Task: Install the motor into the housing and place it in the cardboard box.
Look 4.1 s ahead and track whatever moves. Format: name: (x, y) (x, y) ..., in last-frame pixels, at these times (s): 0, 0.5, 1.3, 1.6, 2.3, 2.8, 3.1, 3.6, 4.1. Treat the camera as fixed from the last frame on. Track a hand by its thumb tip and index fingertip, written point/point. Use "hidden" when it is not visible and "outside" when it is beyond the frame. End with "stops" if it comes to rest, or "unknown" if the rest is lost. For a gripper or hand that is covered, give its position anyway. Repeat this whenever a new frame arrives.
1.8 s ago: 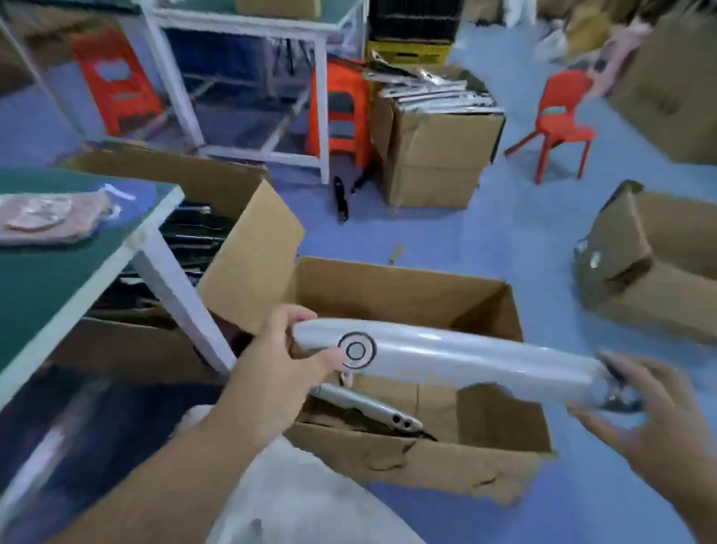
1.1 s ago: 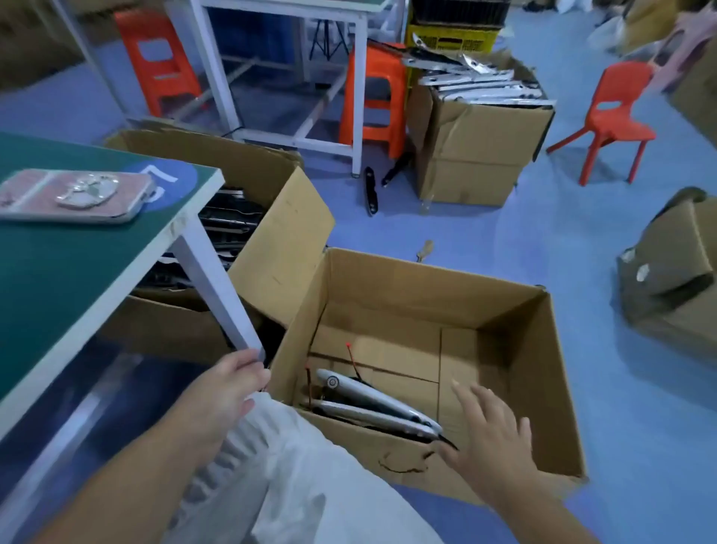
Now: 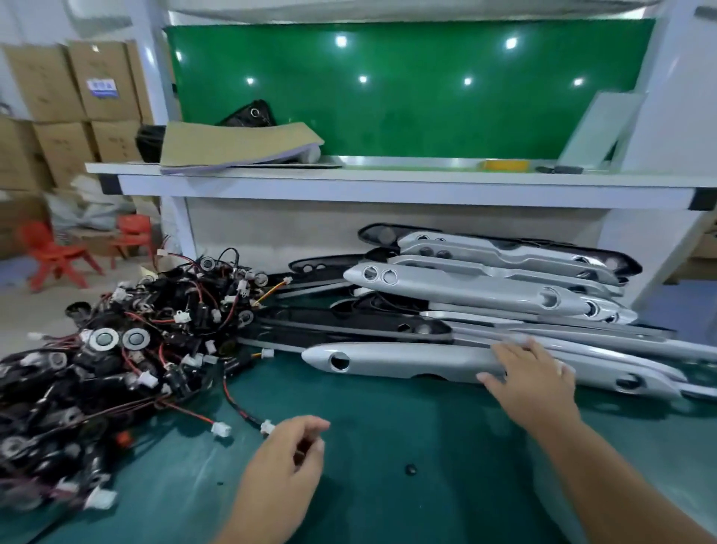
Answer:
long silver plastic housing: (435, 361) (447, 400) (448, 399) (449, 415) (489, 436) (529, 437) (519, 447) (499, 450) (479, 455)
black cylindrical motor with wire: hidden hidden hidden hidden hidden (288, 438) (202, 397) (245, 387) (325, 406)
left hand: (320, 444)/(333, 431) (309, 399)/(269, 369) (332, 371)/(307, 367) (322, 371)/(300, 364) (286, 425)/(300, 402) (295, 440)/(284, 416) (223, 398)/(178, 368) (279, 402)/(220, 353) (331, 409)/(329, 381)
right hand: (483, 365)/(494, 334) (503, 396)/(508, 411) (483, 449)/(480, 384) (492, 459)/(503, 414) (531, 497)/(562, 446) (551, 498)/(588, 449) (545, 508)/(578, 449) (527, 511)/(556, 446) (525, 503)/(554, 442)

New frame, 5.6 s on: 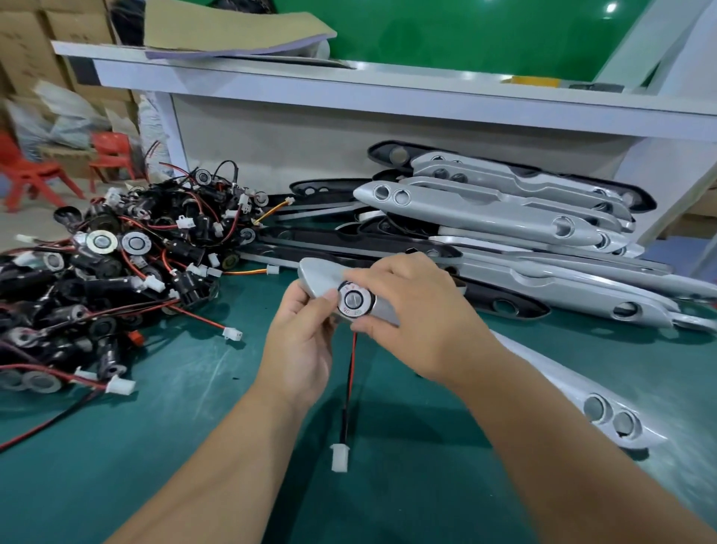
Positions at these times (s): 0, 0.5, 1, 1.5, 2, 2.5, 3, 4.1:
long silver plastic housing: (484, 345) (486, 347) (497, 351) (508, 355) (506, 352) (513, 356) (513, 358) (520, 388)
black cylindrical motor with wire: (354, 299) (360, 296) (366, 301) (372, 308) (372, 312) (375, 316) (377, 315) (385, 338)
left hand: (338, 293)/(341, 277) (329, 279)/(346, 274) (352, 297)/(351, 280) (362, 309)/(359, 296) (362, 308)/(359, 301) (362, 315)/(364, 304) (343, 297)/(348, 320) (387, 341)/(354, 324)
right hand: (347, 312)/(339, 269) (358, 309)/(367, 282) (356, 314)/(386, 268) (367, 304)/(388, 291) (366, 305)/(392, 300) (356, 327)/(396, 311) (351, 328)/(396, 318) (434, 399)/(466, 347)

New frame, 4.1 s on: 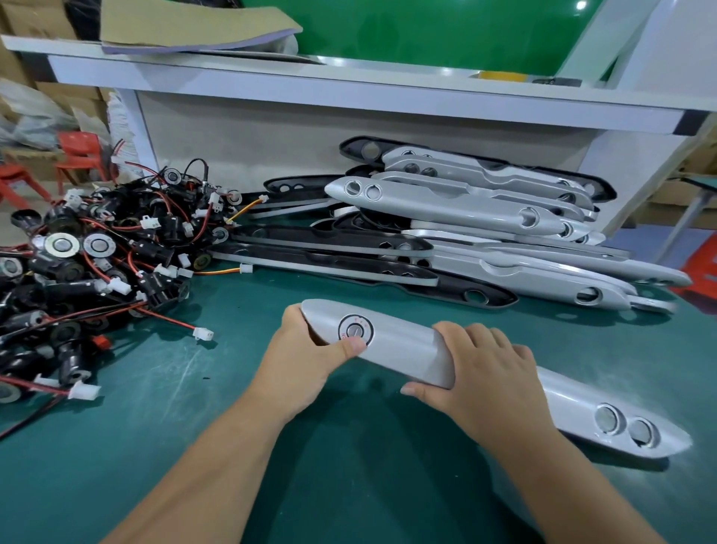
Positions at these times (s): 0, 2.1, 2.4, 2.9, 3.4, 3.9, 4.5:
long silver plastic housing: (482, 372) hidden outside outside hidden hidden hidden
black cylindrical motor with wire: (355, 331) hidden outside outside hidden hidden hidden
long silver plastic housing: (531, 279) (531, 279) (531, 279) (531, 279) (531, 279) (522, 283) (543, 225)

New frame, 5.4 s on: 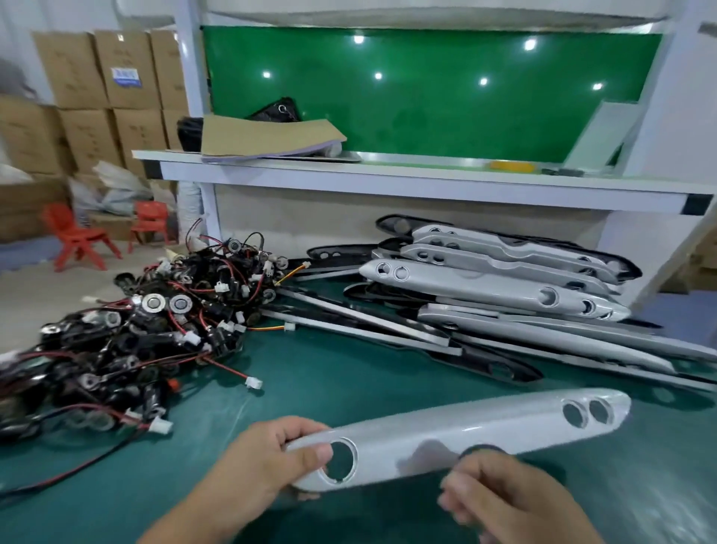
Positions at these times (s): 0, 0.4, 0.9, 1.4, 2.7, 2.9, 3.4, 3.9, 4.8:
long silver plastic housing: (465, 435) (424, 464) (482, 396) (500, 392) (506, 405) (503, 404) (488, 399) (491, 392) (498, 420)
black cylindrical motor with wire: hidden hidden hidden (212, 430) (269, 421) (275, 414) (360, 353) (370, 346) (368, 374)
left hand: (339, 459)/(339, 449) (294, 431)/(294, 441) (162, 374)/(173, 364) (312, 388)/(314, 387) (266, 439)/(285, 406) (274, 432)/(290, 401) (373, 365)/(359, 336) (393, 353)/(358, 341) (363, 345)/(353, 328)
right hand: (443, 475)/(442, 476) (486, 476)/(495, 435) (521, 458)/(550, 415) (529, 447)/(565, 420) (529, 453)/(564, 419) (531, 454)/(566, 421) (540, 446)/(574, 405) (539, 435)/(579, 403) (377, 407)/(397, 373)

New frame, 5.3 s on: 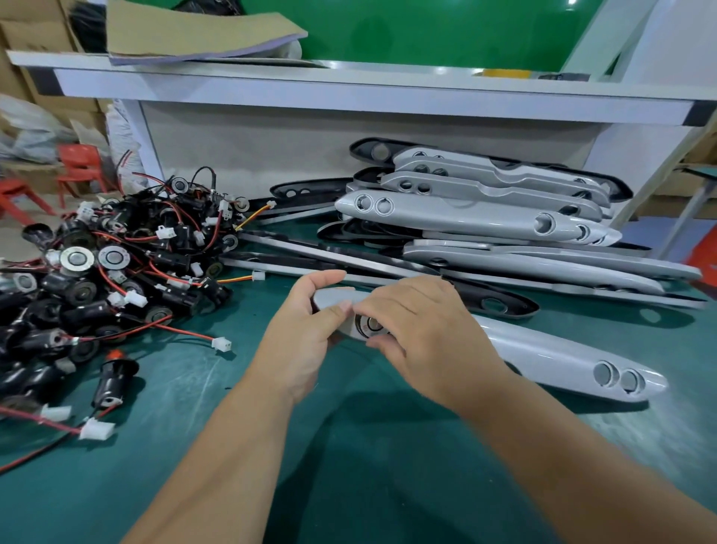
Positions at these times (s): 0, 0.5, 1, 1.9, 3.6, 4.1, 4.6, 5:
long silver plastic housing: (499, 343) (512, 344) (514, 350) (514, 355) (484, 360) hidden hidden hidden
black cylindrical motor with wire: (371, 323) (376, 323) (378, 333) (376, 334) (370, 335) outside hidden outside
left hand: (352, 308)/(351, 277) (375, 312)/(357, 266) (373, 324)/(364, 288) (358, 320)/(361, 305) (348, 315)/(337, 288) unknown
right hand: (373, 339)/(360, 307) (380, 325)/(404, 319) (378, 332)/(408, 325) (367, 352)/(411, 334) (577, 414)/(595, 359) unknown

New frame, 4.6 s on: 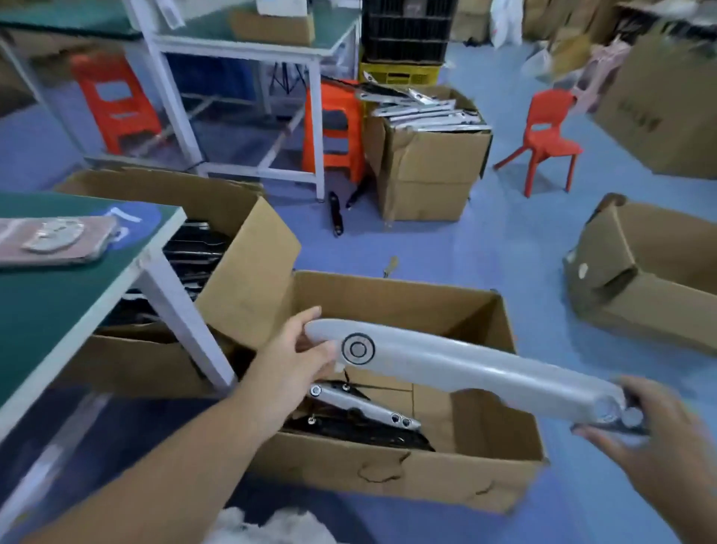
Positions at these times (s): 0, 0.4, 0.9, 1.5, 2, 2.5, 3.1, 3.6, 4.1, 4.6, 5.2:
long silver plastic housing: (476, 369) (376, 386) (215, 459) hidden hidden hidden hidden hidden hidden hidden hidden
black cylindrical motor with wire: (358, 349) (300, 383) (172, 441) hidden hidden hidden hidden hidden hidden hidden hidden
left hand: (335, 341)/(329, 307) (268, 391)/(257, 370) (84, 407)/(108, 374) unknown
right hand: (562, 438)/(592, 390) (441, 410)/(458, 369) (264, 371)/(265, 334) outside unknown

